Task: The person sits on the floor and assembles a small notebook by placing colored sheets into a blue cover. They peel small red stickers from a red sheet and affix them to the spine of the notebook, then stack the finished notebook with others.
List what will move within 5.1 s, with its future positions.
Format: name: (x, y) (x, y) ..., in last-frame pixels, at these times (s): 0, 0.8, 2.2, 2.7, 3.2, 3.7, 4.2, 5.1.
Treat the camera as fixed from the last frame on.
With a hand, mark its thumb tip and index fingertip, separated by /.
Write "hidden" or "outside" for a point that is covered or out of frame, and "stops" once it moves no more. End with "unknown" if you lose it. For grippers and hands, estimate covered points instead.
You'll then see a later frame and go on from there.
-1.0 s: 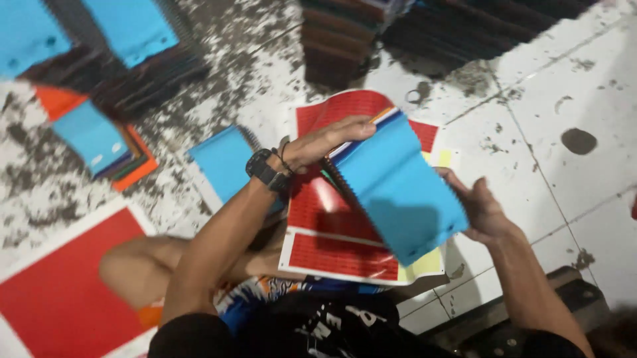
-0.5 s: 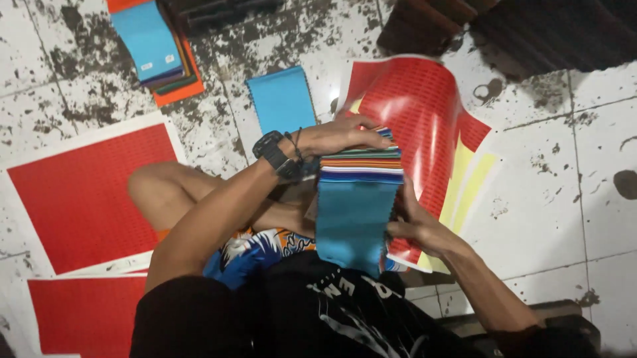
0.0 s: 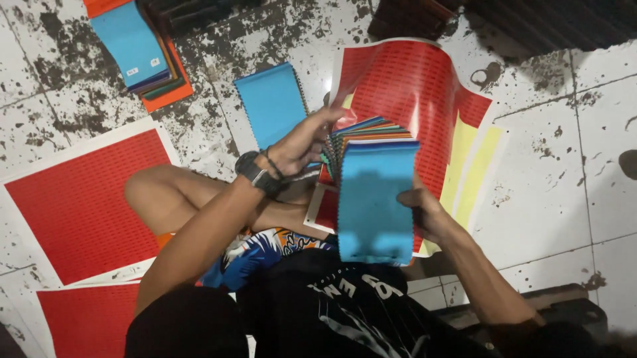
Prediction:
stack of colored swatches with blue top sheet: (376, 194) (317, 171) (249, 138) (251, 133) (251, 129) (258, 131) (247, 126) (255, 116)
left hand: (345, 106)/(341, 117) (290, 131)/(262, 94) (195, 79)/(216, 46) (203, 89)/(216, 64) (206, 96)/(219, 72) (215, 107)/(228, 82) (198, 103)/(212, 81) (202, 86)/(216, 66)
right hand: (397, 194)/(386, 154) (351, 159)/(344, 118) (292, 89)/(284, 52) (292, 93)/(289, 64) (262, 74)/(282, 74) (270, 109)/(278, 76) (268, 101)/(277, 81) (278, 82)/(294, 77)

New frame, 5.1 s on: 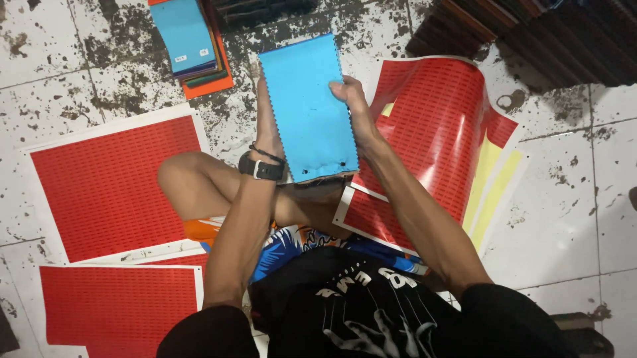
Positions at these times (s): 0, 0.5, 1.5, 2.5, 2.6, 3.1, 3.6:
stack of colored swatches with blue top sheet: (310, 109) (311, 118) (309, 109) (318, 111) (318, 116) (321, 113) (353, 84)
left hand: (255, 79)/(268, 63) (258, 84)/(271, 67) (268, 67)/(272, 52) (273, 89)/(282, 73) (259, 92)/(267, 71) (285, 59)/(288, 47) (409, 136)/(414, 149)
right hand: (337, 80)/(341, 80) (331, 92)/(341, 81) (328, 71)/(330, 37) (349, 76)/(341, 49) (360, 77)/(352, 50) (323, 99)/(345, 45) (458, 167)/(458, 172)

